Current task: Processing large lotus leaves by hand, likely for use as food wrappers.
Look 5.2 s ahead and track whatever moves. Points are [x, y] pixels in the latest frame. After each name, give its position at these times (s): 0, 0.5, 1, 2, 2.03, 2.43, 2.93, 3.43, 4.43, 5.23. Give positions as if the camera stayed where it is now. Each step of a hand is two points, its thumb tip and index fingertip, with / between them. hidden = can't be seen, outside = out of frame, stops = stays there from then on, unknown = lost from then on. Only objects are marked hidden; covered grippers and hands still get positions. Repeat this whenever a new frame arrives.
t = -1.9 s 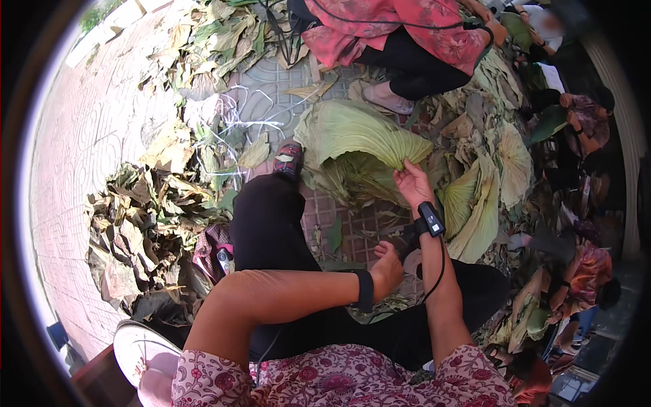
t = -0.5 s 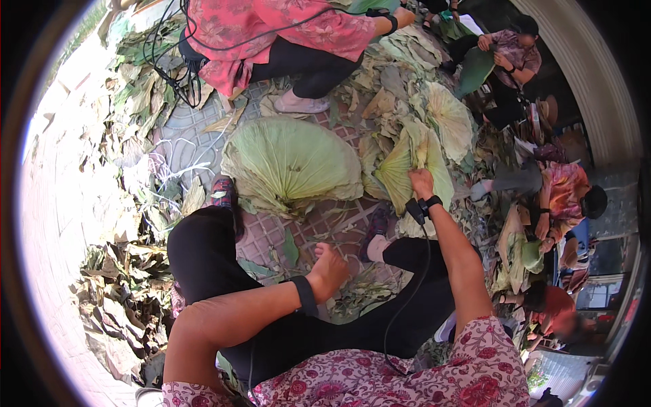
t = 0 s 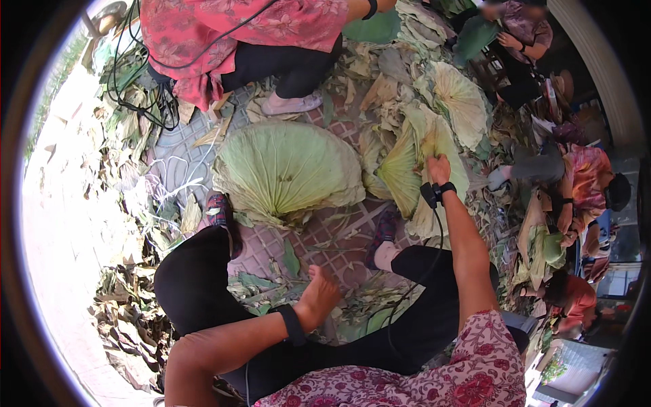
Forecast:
dark green lotus leaf with pale underside: [437, 155] [441, 160] [387, 215] [306, 347] [305, 346] [315, 339] [319, 333] [318, 328] [307, 317] [320, 310]
left hand: [324, 293]/[320, 286] [324, 293]/[321, 284] [320, 251]/[320, 241] [317, 204]/[313, 193] [315, 202]/[311, 195] [324, 216]/[319, 209] [322, 235]/[324, 222] [325, 226]/[320, 216] [305, 205]/[298, 199] [330, 217]/[320, 210]
right hand: [429, 154]/[438, 155] [423, 175]/[433, 169] [425, 188]/[416, 176] [340, 194]/[338, 198] [339, 198]/[337, 202] [342, 216]/[342, 213] [338, 226]/[336, 215] [336, 217]/[337, 212] [329, 207]/[334, 202] [338, 210]/[340, 201]

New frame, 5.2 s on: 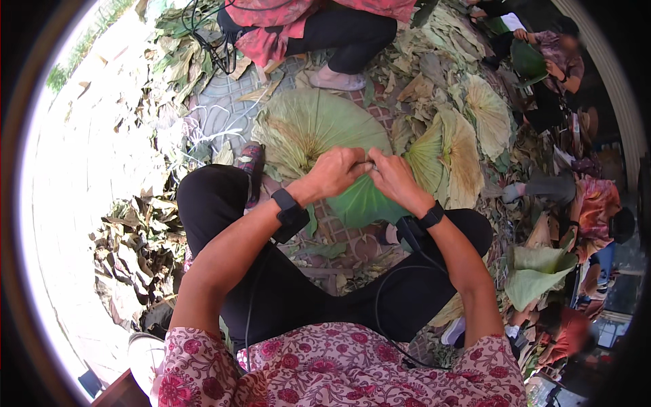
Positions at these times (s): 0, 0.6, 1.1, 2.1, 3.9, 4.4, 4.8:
dark green lotus leaf with pale underside: [364, 201] [359, 197] [360, 164] [355, 192] [372, 203] [361, 207] [377, 188]
left hand: [367, 167]/[359, 161] [368, 181]/[358, 188] [370, 265]/[362, 259] [337, 158]/[338, 155] [344, 173]/[340, 163] [307, 176]/[305, 175] [282, 193]/[283, 188]
right hand: [373, 167]/[376, 160] [356, 170]/[362, 151] [354, 145]/[359, 131] [367, 158]/[370, 154] [395, 168]/[398, 168] [385, 179]/[387, 179] [417, 154]/[416, 158]

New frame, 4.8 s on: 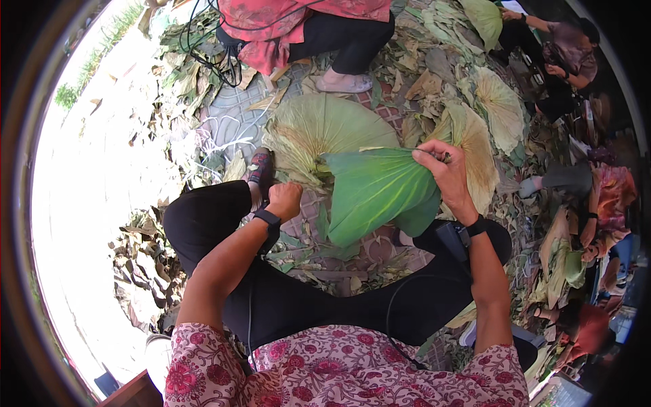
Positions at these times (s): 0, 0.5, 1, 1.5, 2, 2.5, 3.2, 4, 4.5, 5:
dark green lotus leaf with pale underside: [380, 191] [373, 213] [368, 203] [370, 193] [363, 222] [361, 184] [354, 203] [358, 218] [360, 215] [357, 207]
left hand: [293, 200]/[295, 195] [348, 195]/[346, 181] [341, 173]/[337, 170] [346, 159]/[339, 155] [366, 182]/[358, 179] [351, 176]/[345, 167] [344, 167]/[337, 162] [354, 172]/[344, 168] [356, 174]/[348, 173] [357, 176]/[348, 174]
right hand: [418, 155]/[419, 159] [385, 174]/[386, 170] [390, 167]/[391, 166] [395, 154]/[396, 153] [368, 172]/[370, 168] [367, 183]/[371, 168] [369, 189]/[373, 176] [374, 173]/[377, 171] [380, 170]/[384, 169] [387, 175]/[385, 162]

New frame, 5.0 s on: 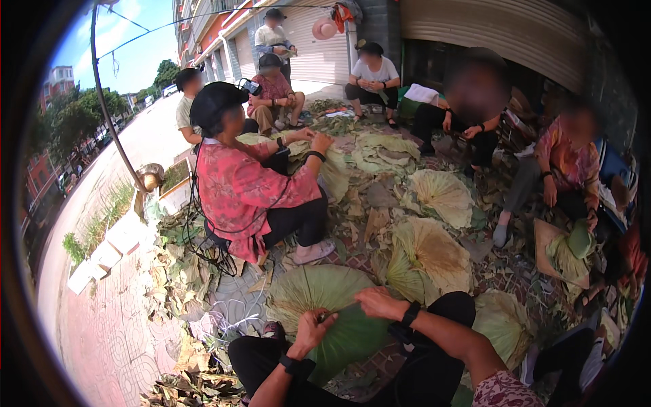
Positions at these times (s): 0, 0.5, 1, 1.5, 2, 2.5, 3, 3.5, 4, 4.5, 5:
dark green lotus leaf with pale underside: [348, 338] [345, 337] [348, 335] [348, 331] [340, 322] [349, 314] [348, 325] [344, 330] [363, 322] [350, 334] [348, 324]
left hand: [335, 317]/[330, 318] [334, 313]/[330, 317] [333, 313]/[328, 316] [329, 311]/[326, 313] [312, 300]/[314, 306] [312, 302]/[313, 310] [317, 306]/[316, 311] [316, 309]/[315, 313] [337, 327]/[333, 328] [334, 311]/[332, 318] [326, 304]/[325, 312]
right hand: [363, 307]/[356, 299] [367, 302]/[365, 298] [372, 299]/[371, 297] [376, 295]/[376, 293] [370, 281]/[373, 282] [375, 272]/[375, 282] [368, 297]/[368, 289] [358, 300]/[358, 297] [354, 303]/[357, 302] [340, 309]/[342, 304] [341, 313]/[342, 310]

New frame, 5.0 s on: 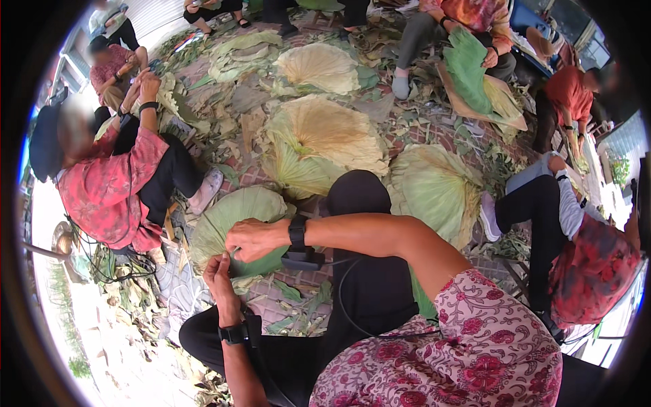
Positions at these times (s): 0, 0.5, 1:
right hand: [242, 255]/[243, 250] [241, 235]/[242, 227] [250, 232]/[253, 225]

